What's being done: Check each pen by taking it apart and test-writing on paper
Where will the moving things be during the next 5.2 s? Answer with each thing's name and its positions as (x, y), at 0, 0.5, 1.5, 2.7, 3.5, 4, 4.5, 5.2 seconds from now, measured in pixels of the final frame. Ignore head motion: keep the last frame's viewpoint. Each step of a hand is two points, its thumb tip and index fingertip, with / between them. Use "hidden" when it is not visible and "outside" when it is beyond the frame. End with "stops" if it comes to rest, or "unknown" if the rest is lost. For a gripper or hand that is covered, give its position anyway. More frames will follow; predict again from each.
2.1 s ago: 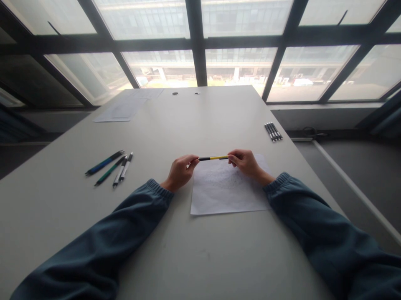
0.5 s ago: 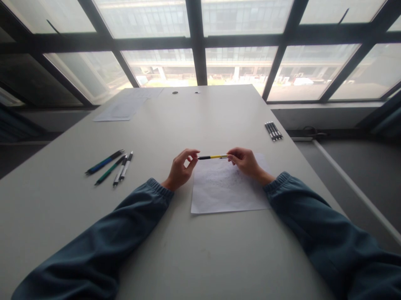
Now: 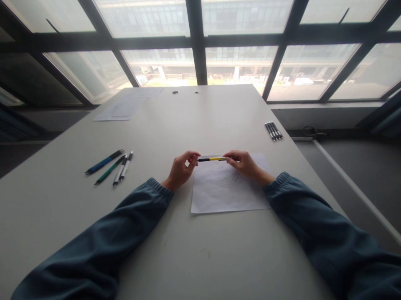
yellow and black pen: (214, 159) (214, 159) (214, 160) (218, 157) (229, 150) (229, 142) (219, 155) (218, 159)
thin pen ink refill: hidden hidden hidden hidden (208, 155) (212, 160) (215, 168) (215, 170)
left hand: (197, 157)/(199, 157) (194, 155)/(200, 154) (198, 158)/(201, 155) (203, 162)/(207, 159) (199, 158)/(200, 159) (202, 161)/(204, 162) (205, 169)/(207, 169) (206, 170)/(208, 170)
right hand: (225, 159)/(223, 158) (225, 159)/(224, 160) (225, 160)/(224, 160) (228, 155)/(227, 153) (241, 146)/(239, 147) (241, 145)/(240, 144) (230, 154)/(227, 154) (230, 157)/(226, 157)

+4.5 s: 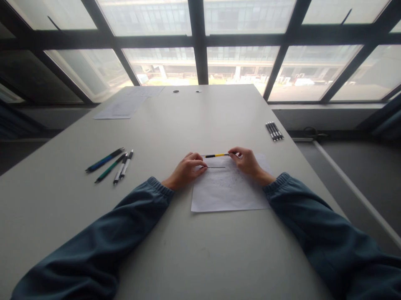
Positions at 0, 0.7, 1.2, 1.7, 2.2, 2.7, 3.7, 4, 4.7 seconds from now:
left hand: (206, 168)/(207, 169) (206, 170)/(208, 170) (207, 169)/(207, 169) (204, 170)/(205, 170) (199, 159)/(202, 163) (200, 160)/(201, 164) (203, 163)/(206, 161) (203, 164)/(205, 162) (204, 164)/(203, 165)
right hand: (230, 154)/(228, 154) (230, 157)/(227, 157) (224, 169)/(224, 171) (230, 167)/(229, 168) (237, 149)/(236, 154) (237, 149)/(236, 154) (229, 158)/(229, 162) (228, 160)/(228, 164) (226, 165)/(228, 168)

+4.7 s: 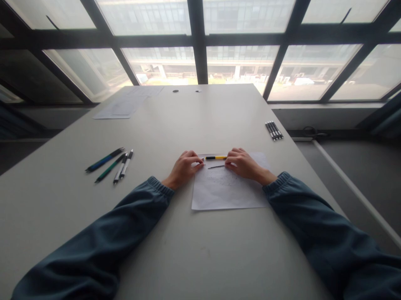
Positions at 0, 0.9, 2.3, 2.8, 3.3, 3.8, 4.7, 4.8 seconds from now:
thin pen ink refill: (217, 167) (215, 160) (214, 164) (214, 164) (218, 153) (217, 154) (215, 162) (215, 162)
left hand: (204, 164)/(203, 165) (204, 161)/(203, 161) (208, 166)/(208, 164) (209, 167)/(209, 163) (202, 158)/(202, 153) (204, 161)/(205, 160) stops
right hand: (226, 164)/(228, 168) (227, 159)/(226, 162) (222, 164)/(222, 167) (222, 164)/(222, 168) (228, 155)/(227, 160) (227, 157)/(226, 160) (224, 160)/(224, 164) (224, 161)/(223, 164)

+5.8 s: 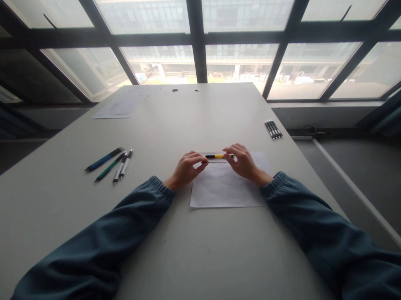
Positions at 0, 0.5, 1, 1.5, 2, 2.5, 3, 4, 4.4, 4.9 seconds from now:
yellow and black pen: (219, 157) (220, 156) (228, 147) (230, 145) (227, 148) (219, 154) (218, 155) stops
thin pen ink refill: (216, 163) (216, 164) (201, 145) (203, 146) (205, 149) (203, 155) hidden hidden hidden hidden
left hand: (208, 163)/(208, 163) (208, 164)/(209, 164) (193, 150)/(193, 151) (194, 151)/(194, 151) (195, 152)/(196, 152) (200, 157)/(201, 157) (204, 160)/(202, 154) (203, 160)/(204, 157) (203, 160)/(204, 158) (204, 161)/(202, 150)
right hand: (226, 155)/(223, 154) (226, 157)/(225, 158) (233, 149)/(233, 149) (235, 148)/(235, 147) (235, 148)/(233, 149) (226, 154)/(224, 156) (225, 156)/(224, 157) stops

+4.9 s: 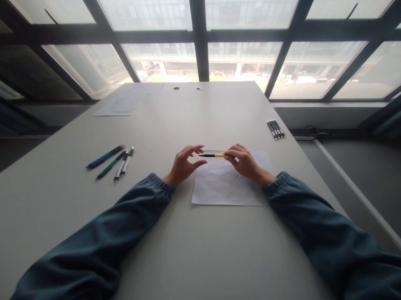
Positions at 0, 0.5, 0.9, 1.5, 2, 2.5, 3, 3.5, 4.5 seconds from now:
yellow and black pen: (217, 155) (217, 156) (217, 156) (217, 156) (217, 155) (218, 156) (217, 157) (218, 157) (236, 154)
left hand: (206, 159)/(204, 149) (202, 155)/(199, 163) (205, 158)/(203, 157) (200, 153)/(197, 164) (204, 156)/(200, 160) (207, 160)/(204, 155) (202, 155)/(199, 166) (205, 158)/(204, 160) (209, 164)/(214, 160)
right hand: (226, 157)/(224, 158) (225, 158)/(223, 158) (226, 157)/(224, 158) (225, 158)/(223, 158) (226, 158)/(223, 158) (226, 158)/(223, 158) (225, 158)/(223, 159) (226, 157)/(223, 158) (242, 139)/(238, 141)

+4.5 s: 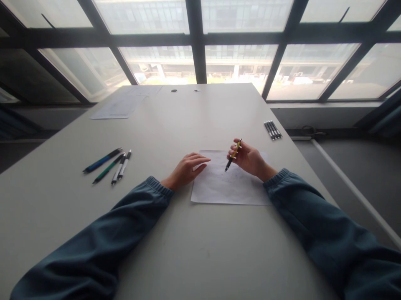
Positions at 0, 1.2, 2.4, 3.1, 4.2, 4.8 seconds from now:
yellow and black pen: (234, 155) (243, 159) (242, 150) (241, 152) (230, 158) (218, 151)
left hand: (207, 166)/(212, 162) (204, 166)/(207, 165) (203, 165)/(207, 165) (203, 165)/(206, 165) (209, 165)/(210, 159) (202, 154)/(201, 156)
right hand: (239, 140)/(235, 143) (241, 140)/(238, 142) (228, 154)/(233, 157) (229, 156)/(233, 158) (224, 160)/(224, 159) (237, 143)/(230, 147)

